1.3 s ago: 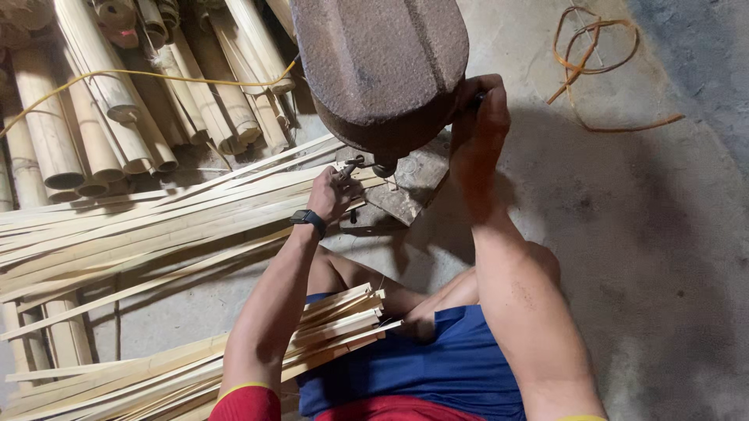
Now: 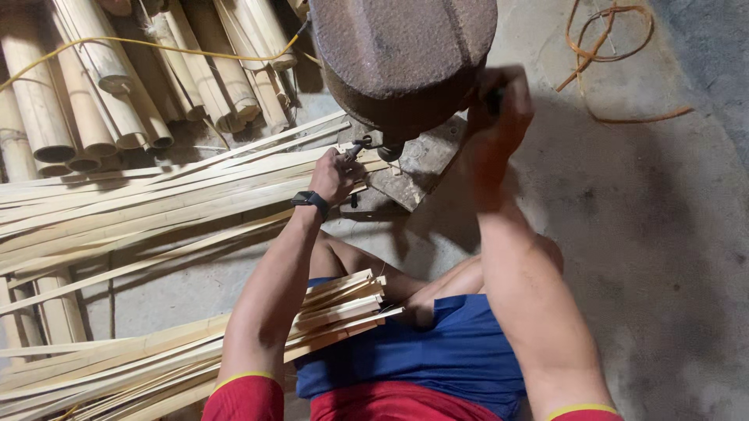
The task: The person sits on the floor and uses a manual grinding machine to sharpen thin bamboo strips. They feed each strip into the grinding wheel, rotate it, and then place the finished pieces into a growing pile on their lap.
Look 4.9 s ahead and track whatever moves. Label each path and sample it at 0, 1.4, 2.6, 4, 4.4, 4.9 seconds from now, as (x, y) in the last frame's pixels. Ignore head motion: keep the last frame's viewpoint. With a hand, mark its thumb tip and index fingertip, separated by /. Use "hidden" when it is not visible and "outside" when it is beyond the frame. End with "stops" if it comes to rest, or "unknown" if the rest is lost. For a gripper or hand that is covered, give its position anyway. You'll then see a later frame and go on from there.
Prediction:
machine feed lever with black knob: (494, 98) hidden (486, 41) (480, 108) (483, 121) hidden
thin bamboo strip: hidden (166, 259) (188, 214) (190, 209) (187, 209) (177, 216)
left hand: (360, 170)/(344, 165) (331, 190)/(338, 181) (350, 173)/(342, 170) (354, 168)/(348, 165) (356, 168)/(348, 166) (346, 173)/(343, 170)
right hand: (512, 77)/(483, 83) (510, 26)/(450, 10) (510, 39)/(463, 44) (505, 94)/(475, 98) (504, 114)/(476, 115) (504, 15)/(446, 26)

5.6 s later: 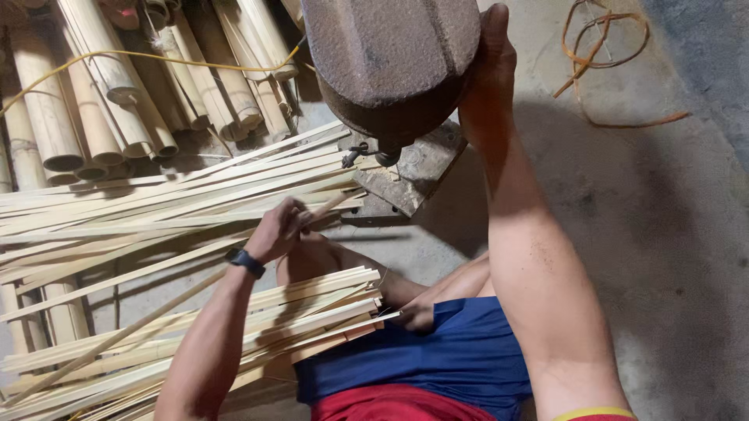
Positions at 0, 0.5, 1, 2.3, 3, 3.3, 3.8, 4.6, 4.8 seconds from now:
machine feed lever with black knob: hidden hidden hidden (480, 136) (484, 76) (476, 51) (470, 53) (469, 62) (471, 62)
thin bamboo strip: hidden (185, 222) (187, 213) (196, 218) (199, 212) (192, 214) (190, 309) hidden hidden
left hand: (298, 217)/(304, 212) (353, 177)/(345, 173) (350, 164)/(353, 169) (365, 172)/(357, 175) (360, 171)/(355, 173) (357, 175)/(349, 172) (335, 264)/(339, 253) (353, 180)/(354, 173) (356, 182)/(358, 175)
right hand: (506, 21)/(444, 23) (500, 27)/(447, 54) (506, 27)/(459, 45) (477, 144)/(479, 130) (490, 68)/(469, 50) (477, 26)/(463, 12) (472, 33)/(459, 22) (473, 41)/(460, 34) (474, 45)/(462, 34)

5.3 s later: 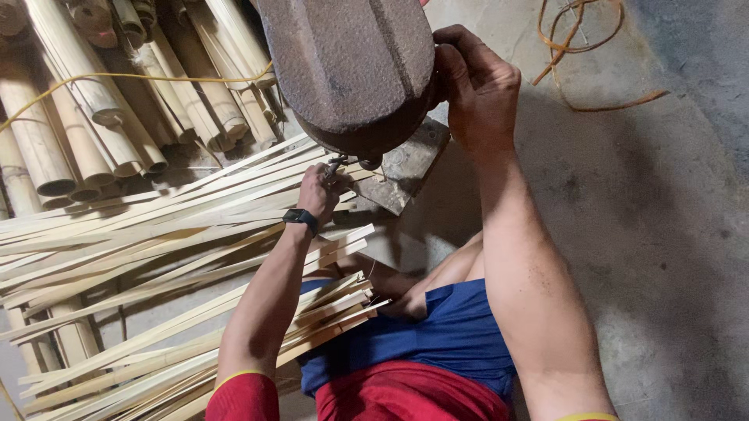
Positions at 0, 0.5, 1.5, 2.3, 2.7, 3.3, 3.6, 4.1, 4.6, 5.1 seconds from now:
machine feed lever with black knob: (440, 68) (443, 82) (448, 130) (447, 48) (443, 52) (443, 55) (440, 81) (444, 113) (446, 127) (446, 77)
thin bamboo strip: (187, 236) (182, 238) (195, 228) (192, 320) hidden hidden hidden hidden hidden hidden
thin bamboo strip: hidden hidden hidden hidden (186, 268) (181, 244) (182, 244) (183, 243) (183, 244) (178, 248)
left hand: (345, 184)/(347, 179) (344, 179)/(340, 176) (348, 175)/(341, 173) (330, 221)/(327, 215) (332, 199)/(336, 188) (345, 183)/(343, 182) stops
right hand: (442, 50)/(428, 43) (448, 68)/(435, 63) (461, 130)/(451, 114) (441, 33)/(433, 14) (440, 38)/(429, 23) (440, 39)/(427, 33) (447, 74)/(433, 66) (457, 108)/(441, 99) (459, 128)/(445, 116) (449, 66)/(438, 58)

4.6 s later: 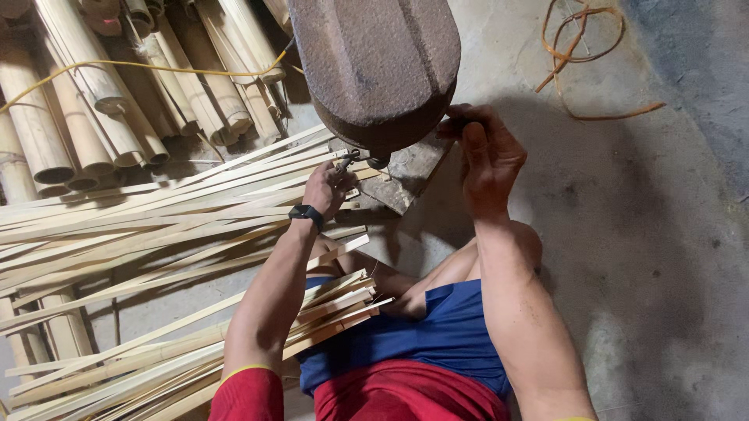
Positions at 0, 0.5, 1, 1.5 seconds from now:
machine feed lever with black knob: (459, 124) (461, 75) (454, 55) (454, 62)
thin bamboo strip: (187, 233) (182, 237) (182, 321) hidden
left hand: (348, 182)/(348, 179) (348, 184)/(349, 183) (333, 250)/(337, 246) (344, 186)/(344, 180)
right hand: (472, 125)/(458, 113) (465, 65)/(454, 57) (455, 42)/(440, 37) (454, 45)/(440, 42)

